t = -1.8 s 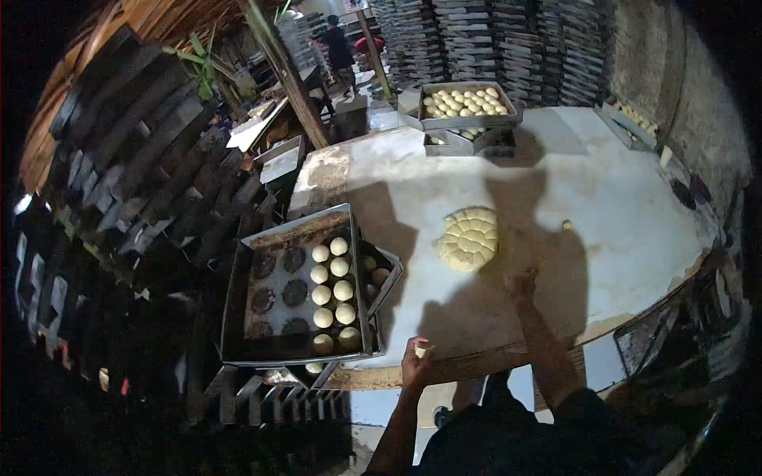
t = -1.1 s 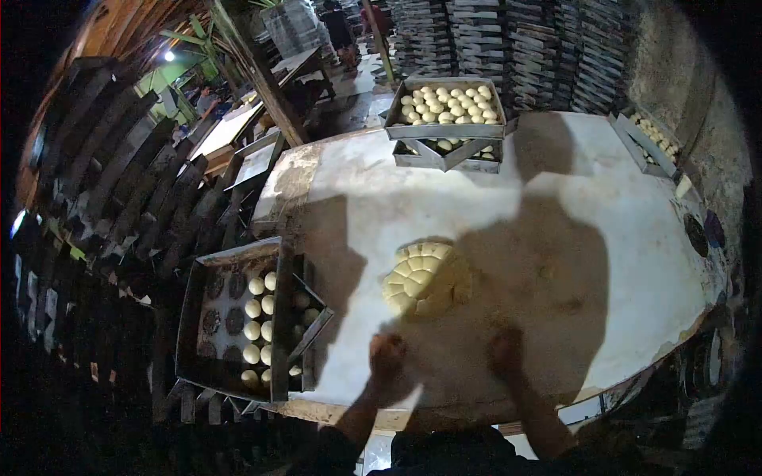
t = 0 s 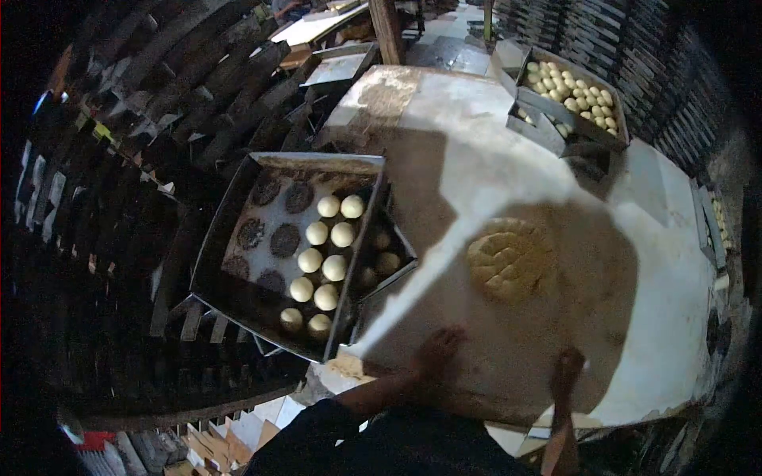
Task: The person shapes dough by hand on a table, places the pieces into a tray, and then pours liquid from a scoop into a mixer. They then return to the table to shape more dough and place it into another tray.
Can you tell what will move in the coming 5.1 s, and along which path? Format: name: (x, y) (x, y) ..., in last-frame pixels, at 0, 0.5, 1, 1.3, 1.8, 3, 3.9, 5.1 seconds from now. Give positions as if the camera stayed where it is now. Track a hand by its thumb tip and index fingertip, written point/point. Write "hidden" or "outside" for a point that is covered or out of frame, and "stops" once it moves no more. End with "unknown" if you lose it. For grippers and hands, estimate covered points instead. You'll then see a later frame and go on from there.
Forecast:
pale dough ball: (442, 349) (327, 180) (342, 182) stops
pale dough ball: (568, 363) (432, 231) (361, 183) stops
pale dough ball: hidden hidden hidden hidden (466, 288) (455, 313) (434, 302) (263, 313)
pale dough ball: hidden hidden hidden hidden hidden (567, 354) (575, 340) (279, 285)
left hand: (454, 348)/(460, 334) (332, 196)/(333, 173) (370, 312)/(368, 270) (476, 296)/(462, 287) (474, 293)/(448, 282) (474, 323)/(466, 312) (453, 304)/(447, 300) (300, 347)/(282, 311)
right hand: (565, 353)/(569, 350) (405, 229)/(416, 212) (470, 277)/(475, 270) (550, 359)/(555, 358) (573, 364)/(574, 365) (562, 352)/(569, 347) (572, 332)/(579, 331) (364, 298)/(368, 289)

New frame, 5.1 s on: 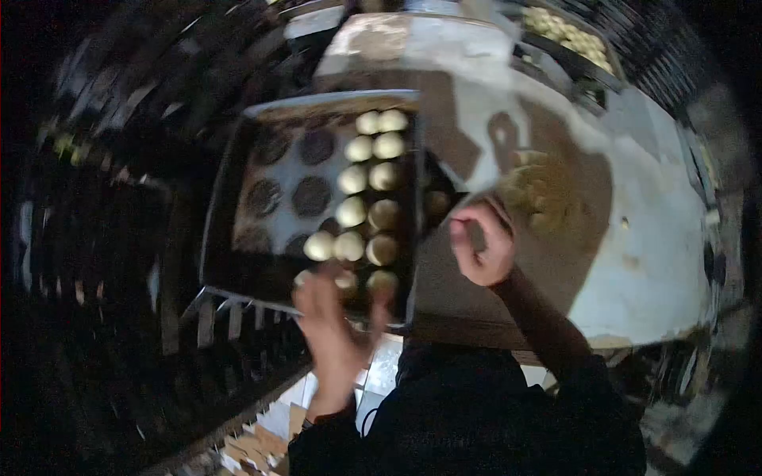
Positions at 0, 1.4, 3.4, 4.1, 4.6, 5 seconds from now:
pale dough ball: hidden (494, 320) (463, 245) (310, 201) (312, 205) (314, 207)
pale dough ball: hidden (512, 304) (609, 258) (485, 193) (324, 174) (324, 174)
left hand: (394, 306)/(368, 266) (505, 321)/(498, 310) (485, 242)/(482, 237) (317, 212)/(313, 183) (410, 184)/(400, 111) (520, 156)/(519, 146)
right hand: (452, 232)/(454, 222) (519, 319)/(521, 304) (607, 250)/(611, 247) (485, 193)/(478, 174) (481, 173)/(484, 166) (608, 282)/(610, 285)

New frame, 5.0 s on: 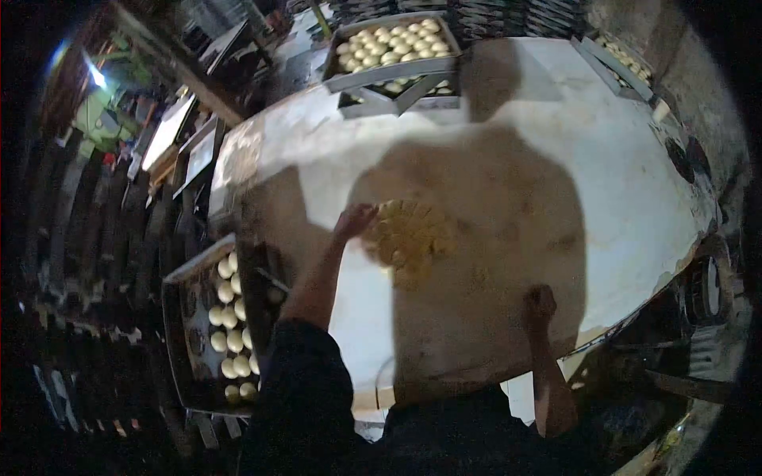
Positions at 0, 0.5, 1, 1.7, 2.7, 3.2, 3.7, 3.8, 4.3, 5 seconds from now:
pale dough ball: hidden (352, 227) (392, 354) (391, 317) (393, 319) (199, 306) hidden hidden hidden (212, 293)
pale dough ball: hidden hidden (415, 344) (507, 291) (515, 271) (356, 269) (213, 274) stops
left hand: (374, 211)/(372, 201) (366, 231)/(360, 233) (392, 355)/(396, 353) (413, 328)/(402, 320) (397, 313)/(397, 307) (205, 320)/(196, 303) (204, 282)/(182, 261) (224, 255)/(207, 228) (412, 212)/(404, 203) (319, 278)/(316, 282)
right hand: (527, 290)/(530, 291) (535, 275)/(539, 274) (406, 367)/(412, 350) (499, 298)/(507, 287) (502, 262)/(510, 256) (321, 284)/(322, 267) (251, 280)/(252, 268) (346, 262)/(353, 256) (535, 289)/(538, 289) (528, 293)/(529, 293)

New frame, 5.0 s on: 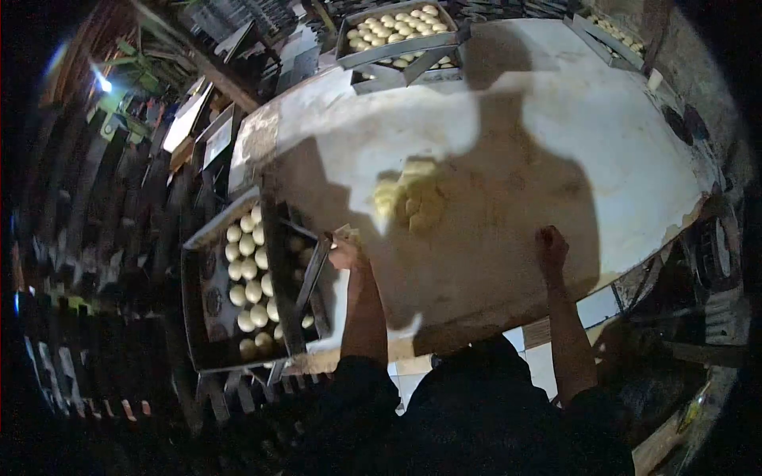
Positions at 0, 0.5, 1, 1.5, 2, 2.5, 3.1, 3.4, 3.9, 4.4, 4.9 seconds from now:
pale dough ball: (345, 236) (405, 298) (394, 261) (392, 257) (386, 259) (224, 348) (233, 352) stops
pale dough ball: hidden (443, 288) (531, 231) (515, 232) (523, 218) (384, 230) (231, 324) stops
pale dough ball: hidden hidden hidden hidden hidden hidden hidden hidden (363, 226) (368, 317) (382, 319)
pale dough ball: hidden hidden hidden hidden hidden hidden hidden hidden hidden (454, 313) (535, 278)
left hand: (338, 229)/(334, 237) (399, 298)/(398, 291) (414, 264)/(400, 257) (402, 248)/(400, 250) (397, 253)/(397, 248) (237, 346)/(230, 338) (258, 323)/(237, 307) (386, 205)/(380, 206) (369, 214)/(370, 209) (367, 315)/(364, 309) (390, 322)/(380, 315)
right hand: (537, 233)/(539, 235) (440, 294)/(447, 279) (517, 231)/(525, 220) (508, 227)/(513, 217) (511, 209)/(517, 203) (368, 252)/(364, 237) (290, 229)/(295, 222) (515, 224)/(520, 227) (537, 227)/(540, 229) (452, 307)/(447, 300) (528, 276)/(533, 268)

